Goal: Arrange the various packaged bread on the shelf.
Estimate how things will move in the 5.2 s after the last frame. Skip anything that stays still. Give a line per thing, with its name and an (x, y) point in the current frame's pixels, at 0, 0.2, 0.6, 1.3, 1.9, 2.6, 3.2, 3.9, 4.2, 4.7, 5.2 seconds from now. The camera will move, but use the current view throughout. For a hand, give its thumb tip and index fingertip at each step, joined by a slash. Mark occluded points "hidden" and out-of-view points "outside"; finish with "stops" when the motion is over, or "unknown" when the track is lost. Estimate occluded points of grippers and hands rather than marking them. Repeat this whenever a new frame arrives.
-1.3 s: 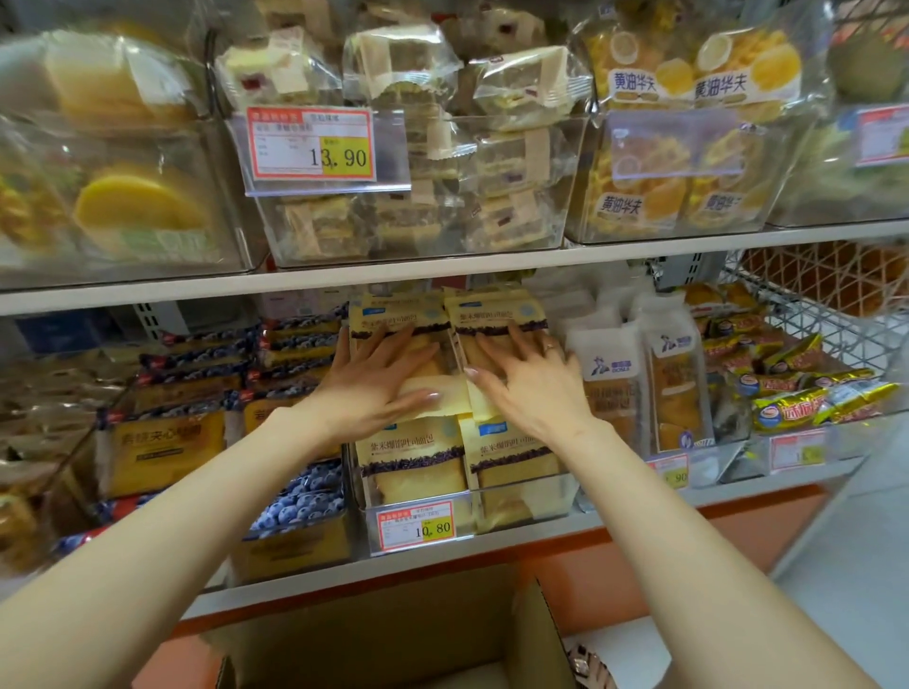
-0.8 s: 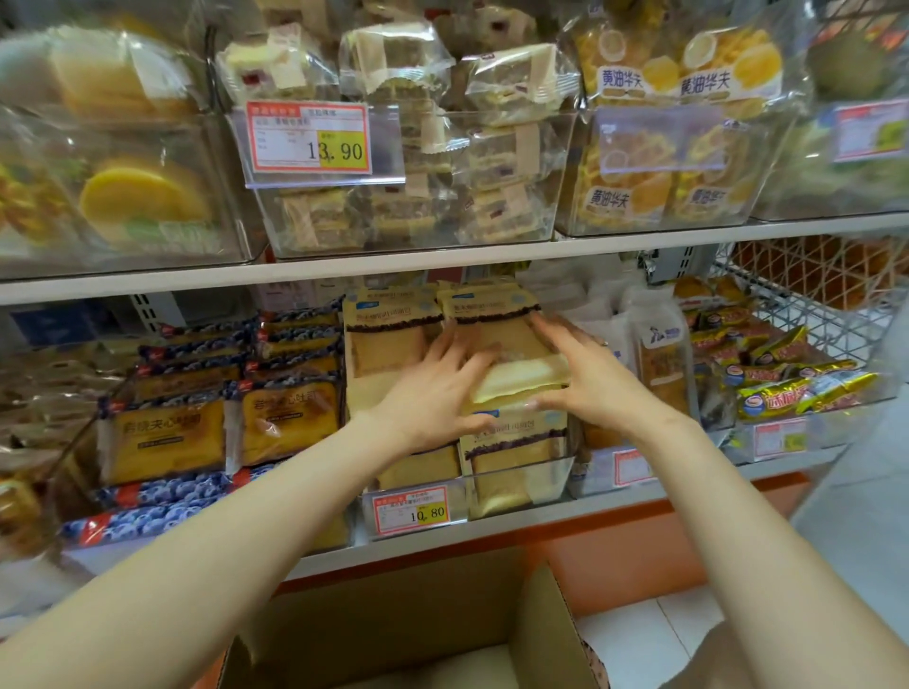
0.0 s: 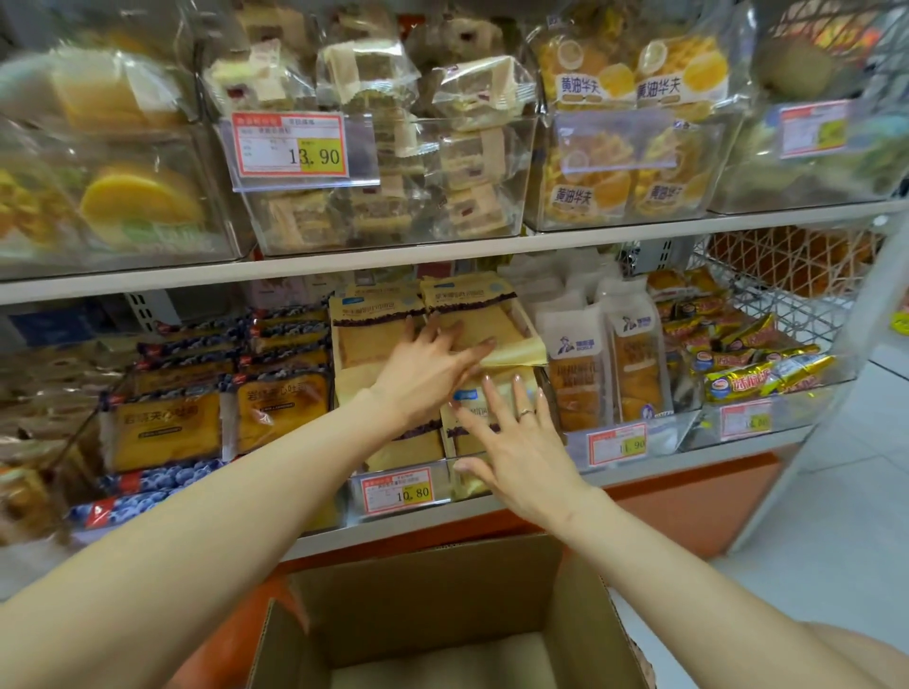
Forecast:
yellow purple-rice toast package: (483, 327) (483, 320) (489, 319) (507, 330) (552, 298) stops
white twist bread package: (636, 355) (636, 355) (636, 355) (636, 355) (636, 355) (636, 355) (635, 336) (626, 342) (618, 348) (621, 345) (625, 343)
left hand: (474, 371)/(478, 352) (449, 393)/(476, 350) (461, 390)/(475, 362) (485, 380)/(467, 367) (566, 358)/(562, 328) (539, 300)/(530, 304) (534, 295)/(522, 298) (532, 287)/(542, 293) (548, 297)/(543, 299) (580, 307)/(581, 295) (588, 352)/(593, 301)
right hand: (452, 453)/(457, 409) (455, 453)/(454, 396) (459, 450)/(461, 393) (479, 449)/(473, 399) (586, 401)/(581, 353) (588, 395)/(580, 362) (615, 365)/(614, 333) (609, 371)/(633, 318) (608, 382)/(631, 320) (608, 382)/(636, 329) (615, 387)/(649, 326)

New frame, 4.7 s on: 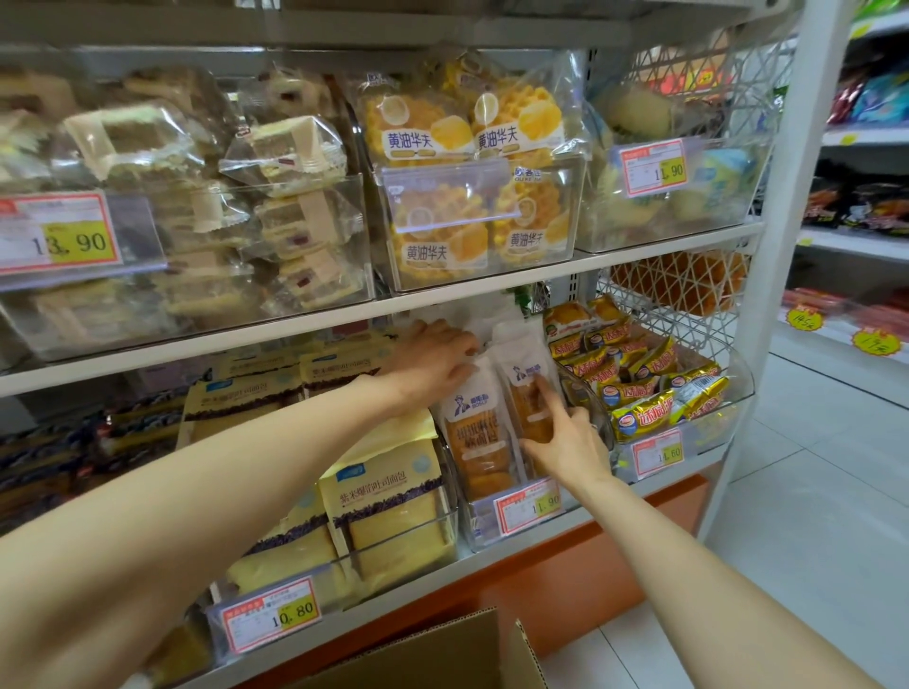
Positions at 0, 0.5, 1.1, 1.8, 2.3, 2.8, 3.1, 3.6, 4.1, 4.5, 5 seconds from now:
white twist bread package: (530, 389) (534, 386) (535, 388) (537, 411) stops
left hand: (474, 359)/(476, 344) (487, 407)/(490, 349) (487, 403)/(495, 349) (479, 381)/(467, 357) (467, 350)/(455, 338) (450, 341)/(441, 334) (457, 333)/(436, 314) (452, 324)/(432, 319) (418, 312)/(407, 304) (423, 312)/(414, 302) (407, 304)/(399, 299)
right hand: (518, 432)/(540, 372) (528, 436)/(552, 367) (533, 414)/(548, 375) (504, 334)/(502, 312) (491, 324)/(488, 296) (492, 330)/(477, 317) (481, 317)/(477, 296) (496, 306)/(498, 292) (478, 316)/(469, 300) (467, 331)/(460, 305) (475, 331)/(465, 308)

